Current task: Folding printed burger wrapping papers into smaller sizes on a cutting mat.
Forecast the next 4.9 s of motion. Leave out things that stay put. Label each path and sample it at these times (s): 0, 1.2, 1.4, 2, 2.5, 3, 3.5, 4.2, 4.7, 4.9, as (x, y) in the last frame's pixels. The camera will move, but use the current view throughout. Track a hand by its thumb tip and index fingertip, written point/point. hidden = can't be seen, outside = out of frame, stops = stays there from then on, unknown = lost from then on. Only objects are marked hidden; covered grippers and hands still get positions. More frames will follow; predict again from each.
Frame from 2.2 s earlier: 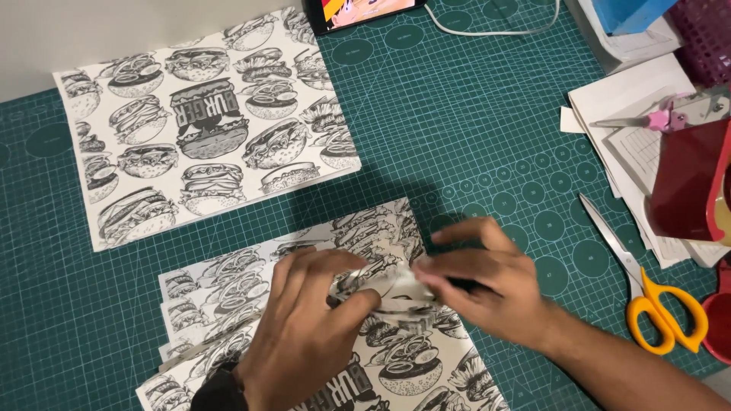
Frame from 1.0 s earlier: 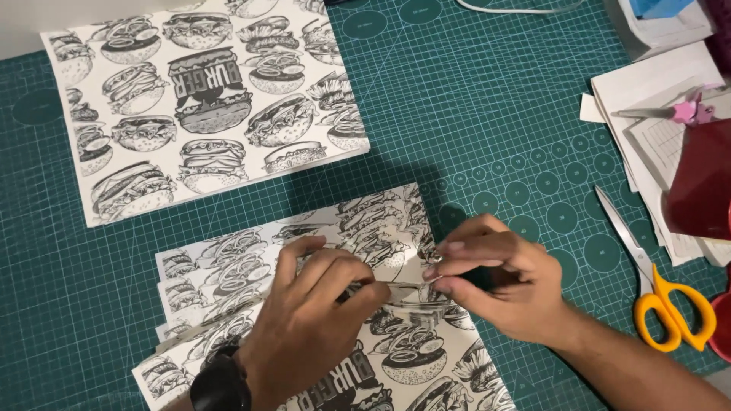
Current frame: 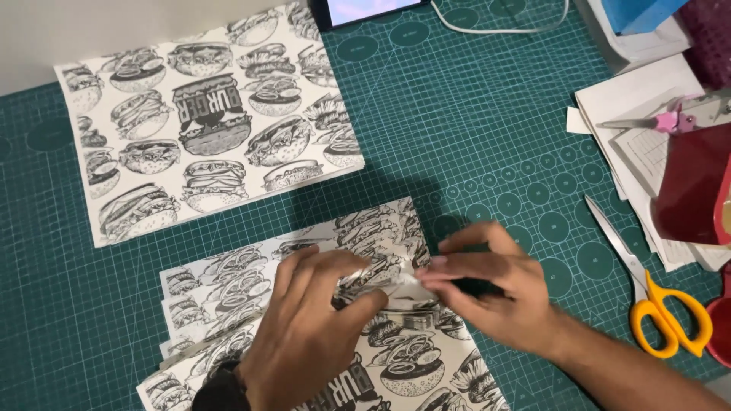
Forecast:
left hand: (365, 297)/(378, 291) (362, 296)/(374, 295) (358, 294)/(373, 297) (344, 295)/(382, 297) (352, 298)/(375, 302) (358, 293)/(374, 289) (360, 296)/(372, 298) (359, 297)/(374, 295) (365, 297)/(373, 292) (368, 299)/(372, 302)
right hand: (430, 287)/(436, 265) (432, 289)/(436, 269) (430, 274)/(434, 248) (439, 266)/(443, 239) (438, 279)/(453, 259) (427, 285)/(441, 262) (424, 279)/(428, 250) (433, 288)/(440, 263) (430, 289)/(435, 270) (440, 283)/(443, 259)

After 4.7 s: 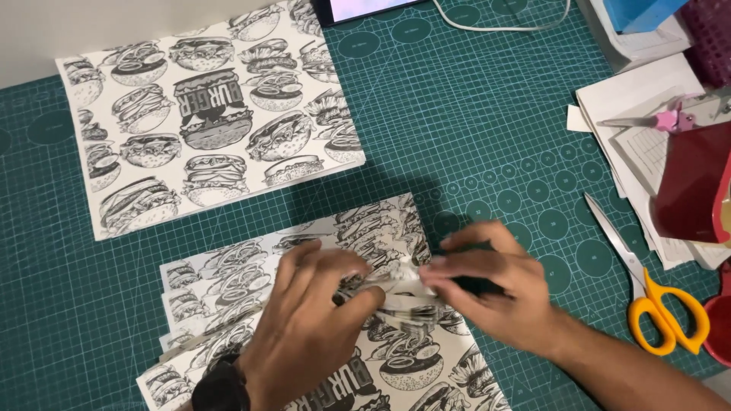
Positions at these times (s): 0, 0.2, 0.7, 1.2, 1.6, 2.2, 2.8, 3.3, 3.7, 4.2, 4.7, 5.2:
bunch of burger-print wrapping papers: (326, 369) (326, 368) (325, 366) (325, 367) (324, 367) (330, 367) (328, 365) (364, 279) (392, 298) (371, 328) (343, 350) (322, 368)
left hand: (366, 292)/(374, 287) (369, 294)/(373, 297) (369, 298)/(376, 296) (370, 298)/(379, 297) (362, 294)/(372, 294) (353, 292)/(378, 292) (370, 301)/(375, 304) (354, 264)/(345, 284) (354, 270)/(362, 298) (412, 334)/(380, 302) (377, 302)/(378, 306) (368, 292)/(378, 294)
right hand: (431, 285)/(436, 266) (441, 279)/(444, 255) (435, 284)/(457, 253) (425, 272)/(427, 238) (434, 290)/(431, 271) (433, 288)/(444, 261) (421, 282)/(426, 257) (417, 265)/(414, 237) (426, 286)/(429, 273) (423, 276)/(424, 247) (429, 286)/(435, 240) (431, 287)/(450, 251)

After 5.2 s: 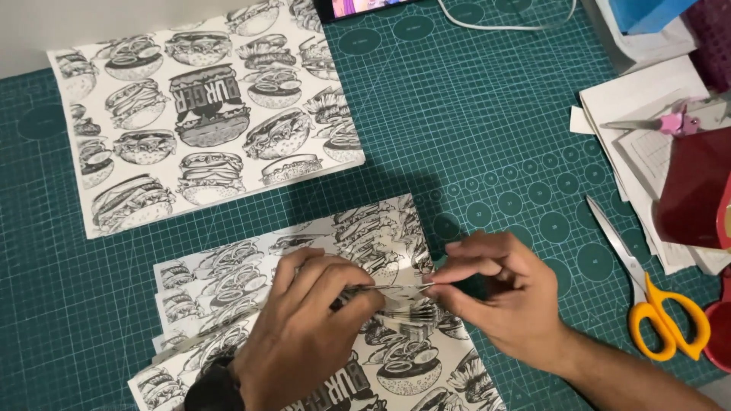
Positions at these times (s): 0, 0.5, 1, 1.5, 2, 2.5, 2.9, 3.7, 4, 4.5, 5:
bunch of burger-print wrapping papers: (321, 371) (321, 372) (320, 371) (321, 372) (328, 378) (324, 388) outside outside outside (7, 395) outside
left hand: (367, 295)/(377, 297) (361, 298)/(376, 298) (366, 299)/(371, 300) (369, 303)/(378, 308) (350, 299)/(378, 301) (372, 315)/(373, 285) (342, 341)/(371, 341) outside outside outside outside
right hand: (431, 290)/(451, 254) (434, 292)/(456, 258) (440, 303)/(460, 274) (421, 276)/(431, 250) (439, 317)/(445, 303) (437, 325)/(441, 303) (472, 356)/(531, 309) (482, 252)/(493, 202) (468, 249)/(478, 205) (453, 280)/(466, 231) (431, 289)/(439, 244)

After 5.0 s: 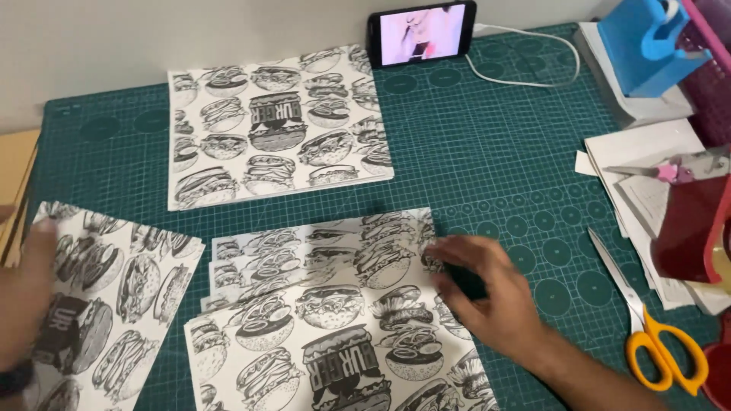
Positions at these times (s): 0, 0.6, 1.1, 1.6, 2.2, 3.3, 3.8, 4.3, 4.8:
bunch of burger-print wrapping papers: (74, 331) (134, 296) stops
bunch of burger-print wrapping papers: (340, 365) (340, 360) (336, 357) (333, 352) (331, 351) (338, 359) (339, 361) (336, 358) (332, 330)
left hand: (67, 214)/(42, 201) (389, 280)/(381, 249) (378, 279)/(380, 286) (384, 278)/(386, 277) (393, 283)/(387, 279) (392, 286)/(390, 281) (396, 285)/(388, 284) (393, 281)/(392, 279) (401, 302)/(396, 289)
right hand: (436, 280)/(446, 241) (434, 277)/(445, 249) (433, 271)/(442, 234) (434, 267)/(443, 233) (435, 263)/(447, 223) (431, 282)/(452, 244) (437, 285)/(451, 248) (431, 272)/(437, 242) (446, 268)/(447, 244)

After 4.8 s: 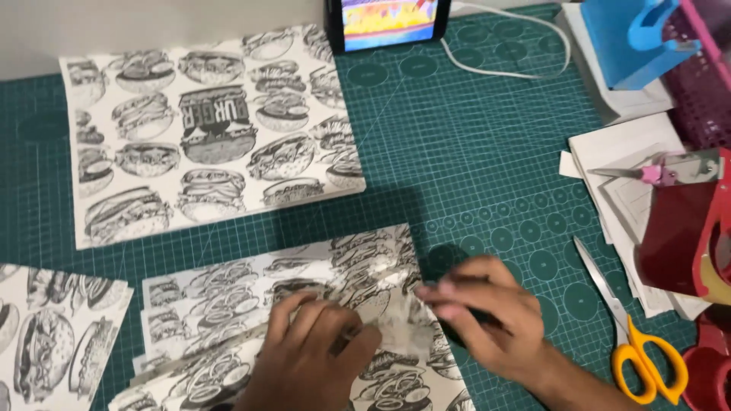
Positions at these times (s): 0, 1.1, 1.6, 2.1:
bunch of burger-print wrapping papers: (303, 386) (320, 383) stops
left hand: (382, 356)/(375, 339) (367, 342)/(368, 336) (376, 361)/(371, 332) (366, 339)/(370, 332)
right hand: (432, 311)/(432, 285) (423, 319)/(433, 299) (420, 314)/(429, 289) (414, 304)/(417, 282)

